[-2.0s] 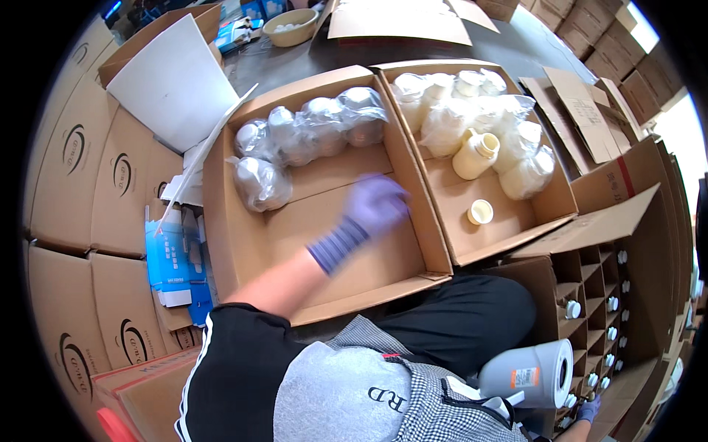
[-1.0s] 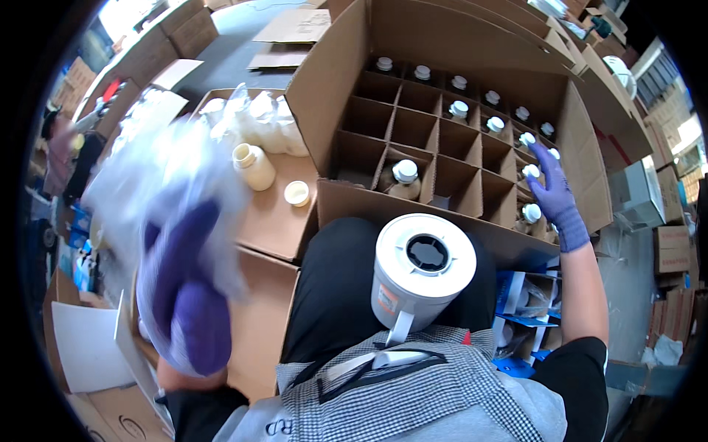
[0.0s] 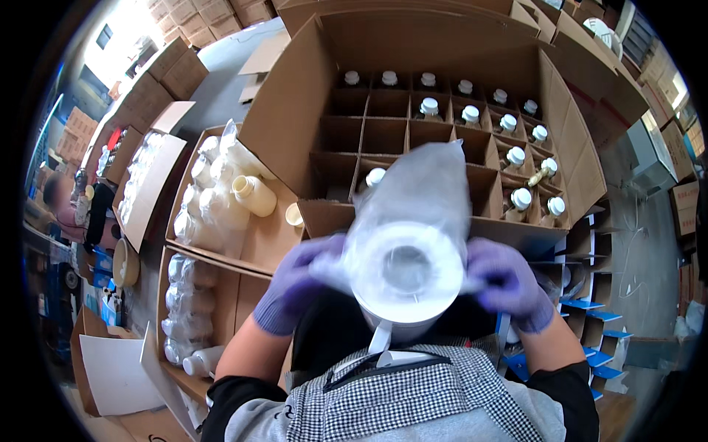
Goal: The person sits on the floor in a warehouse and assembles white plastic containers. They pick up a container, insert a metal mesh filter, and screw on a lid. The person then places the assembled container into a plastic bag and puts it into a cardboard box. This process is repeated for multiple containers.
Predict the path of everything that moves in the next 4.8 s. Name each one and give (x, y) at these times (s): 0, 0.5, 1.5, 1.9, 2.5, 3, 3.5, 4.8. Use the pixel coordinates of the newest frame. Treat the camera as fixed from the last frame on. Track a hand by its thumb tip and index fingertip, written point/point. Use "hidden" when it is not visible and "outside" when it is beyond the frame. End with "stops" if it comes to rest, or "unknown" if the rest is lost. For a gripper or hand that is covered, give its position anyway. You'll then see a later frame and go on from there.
white thermos jug with handle: (404, 282) (394, 273) (635, 342) (579, 310) (575, 318) hidden hidden hidden
clear plastic bag: (409, 215) (389, 264) (633, 348) (585, 316) (578, 319) hidden hidden hidden
white thermos jug with handle: (208, 361) (208, 361) (208, 361) (208, 361) (208, 361) (208, 361) (214, 363) (491, 278)
white thermos cup lid: (191, 366) (191, 366) (191, 366) (191, 366) (191, 366) (191, 366) (201, 370) (382, 177)
left hand: (345, 267)/(357, 256) (349, 329)/(349, 316) (318, 295)/(328, 282) (351, 307)/(360, 297) (328, 323)/(335, 311) (228, 325)/(213, 321) (208, 363)/(199, 369) (409, 272)/(422, 237)
right hand: (471, 293)/(459, 276) (457, 322)/(450, 309) (645, 364)/(648, 347) (589, 334)/(589, 325) (575, 339)/(578, 337) (574, 282)/(577, 270) (511, 275)/(508, 256) (547, 299)/(519, 279)

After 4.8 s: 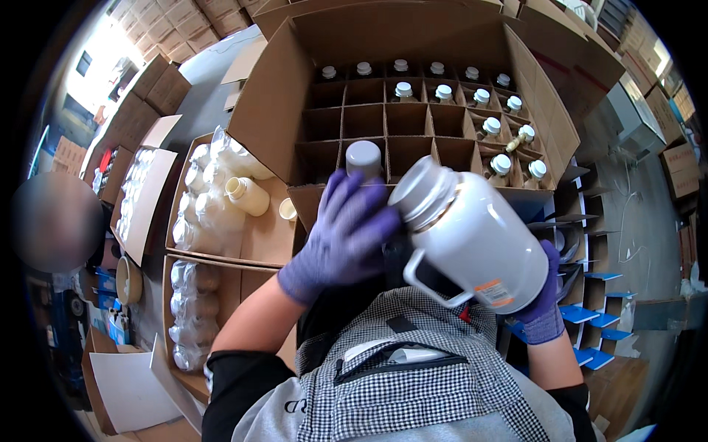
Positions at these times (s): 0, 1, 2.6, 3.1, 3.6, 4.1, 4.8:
white thermos jug with handle: (478, 241) (266, 336) (291, 312) (301, 311) (309, 246) (284, 275) (294, 253)
round white thermos base with black center: hidden (386, 316) (411, 331) (412, 322) (428, 172) (434, 129) (434, 129)
silver glass thermos liner: (404, 93) (404, 93) (404, 93) (404, 93) (404, 93) (407, 94) (405, 169)
left hand: (393, 238)/(397, 198) (330, 306)/(370, 295) (353, 308)/(370, 278) (346, 299)/(363, 268) (306, 245)/(327, 225) (267, 246)/(301, 237) (286, 223)/(316, 201)
right hand: (536, 253)/(505, 239) (405, 299)/(395, 279) (418, 319)/(408, 305) (422, 326)/(410, 297) (447, 164)/(444, 149) (405, 96)/(415, 84) (462, 175)/(446, 181)

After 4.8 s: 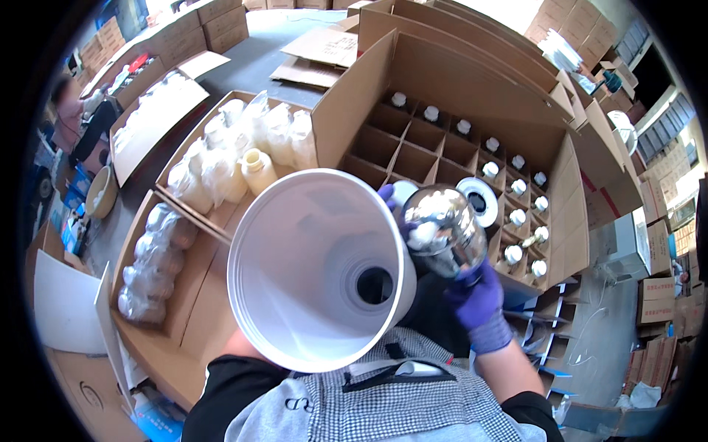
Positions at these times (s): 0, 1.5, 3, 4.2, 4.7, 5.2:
white thermos jug with handle: (323, 271) (474, 344) (478, 338) (408, 278) (363, 279) (384, 357)
white thermos cup lid: (404, 193) (404, 193) (414, 199) hidden hidden (301, 347)
round white thermos base with black center: (477, 203) (477, 203) (477, 203) (477, 203) (455, 220) (456, 360)
silver glass thermos liner: (442, 230) (447, 343) (455, 308) hidden hidden hidden
left hand: (327, 238)/(361, 229) (447, 381)/(452, 308) (419, 213)/(409, 173) (377, 274)/(373, 231) (307, 251)/(322, 239) (361, 318)/(375, 307)
right hand: (485, 254)/(468, 253) (479, 360)/(485, 328) (468, 358)/(487, 332) (444, 270)/(437, 268) (450, 238)/(455, 170) (438, 421)/(440, 352)

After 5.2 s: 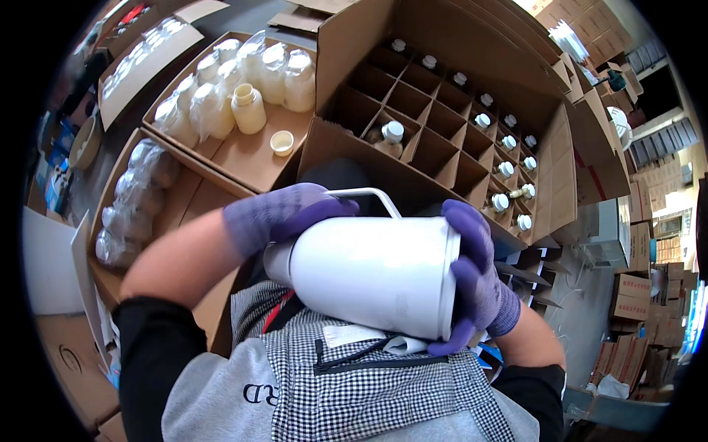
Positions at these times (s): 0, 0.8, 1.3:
white thermos jug with handle: (371, 274) (376, 306) (420, 257)
white thermos cup lid: (280, 262) (292, 278) hidden
round white thermos base with black center: (450, 278) (446, 329) (488, 267)
left hand: (346, 235)/(361, 227) (371, 247)/(367, 246) (382, 210)/(384, 204)
right hand: (430, 352)/(438, 254) (430, 384)/(437, 306) (484, 275)/(484, 211)

